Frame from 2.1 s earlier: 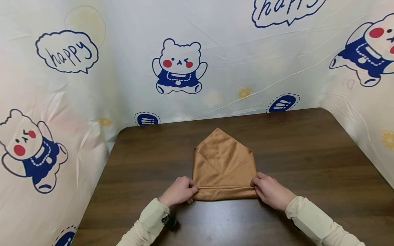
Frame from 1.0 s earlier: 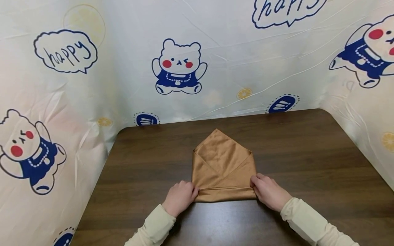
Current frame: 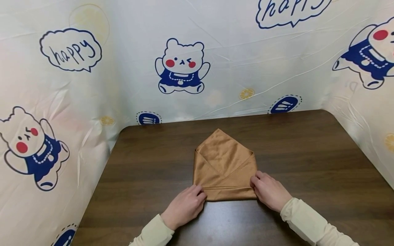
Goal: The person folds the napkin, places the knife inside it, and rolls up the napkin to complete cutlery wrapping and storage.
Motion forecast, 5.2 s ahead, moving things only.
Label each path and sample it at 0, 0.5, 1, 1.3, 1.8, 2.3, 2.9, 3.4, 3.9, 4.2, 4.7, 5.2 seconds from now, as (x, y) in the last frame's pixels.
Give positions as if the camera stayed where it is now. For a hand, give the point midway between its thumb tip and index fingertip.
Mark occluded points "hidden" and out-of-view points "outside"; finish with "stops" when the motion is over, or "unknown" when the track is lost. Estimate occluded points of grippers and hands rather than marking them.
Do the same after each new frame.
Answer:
left hand: (199, 200) (199, 198) (199, 198) (199, 198) (198, 198) (196, 197) (194, 197) (193, 195) (191, 195) (191, 193) (189, 193) (187, 195)
right hand: (249, 188) (249, 188) (249, 190) (247, 197) (249, 196) (250, 195) (251, 195) (251, 195) (250, 195) (251, 194) (249, 193) (247, 192)

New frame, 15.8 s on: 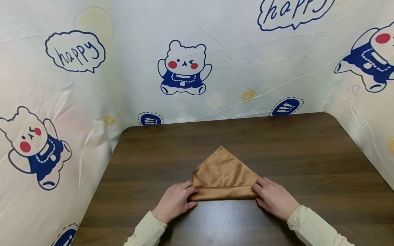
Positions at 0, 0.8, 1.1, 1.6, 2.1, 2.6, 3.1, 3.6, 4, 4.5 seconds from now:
left hand: (191, 200) (189, 197) (188, 196) (189, 191) (189, 189) stops
right hand: (251, 196) (252, 195) (252, 194) (250, 192) (250, 191) (248, 191) (248, 190) (248, 188) stops

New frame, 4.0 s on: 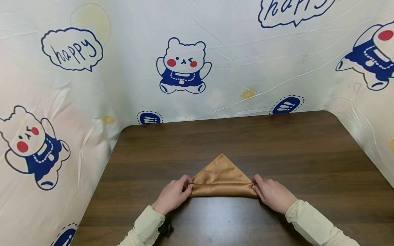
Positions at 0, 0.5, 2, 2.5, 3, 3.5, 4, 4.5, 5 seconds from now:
left hand: (186, 186) (187, 187) (190, 194) (189, 192) (188, 191) (187, 190) (186, 190) stops

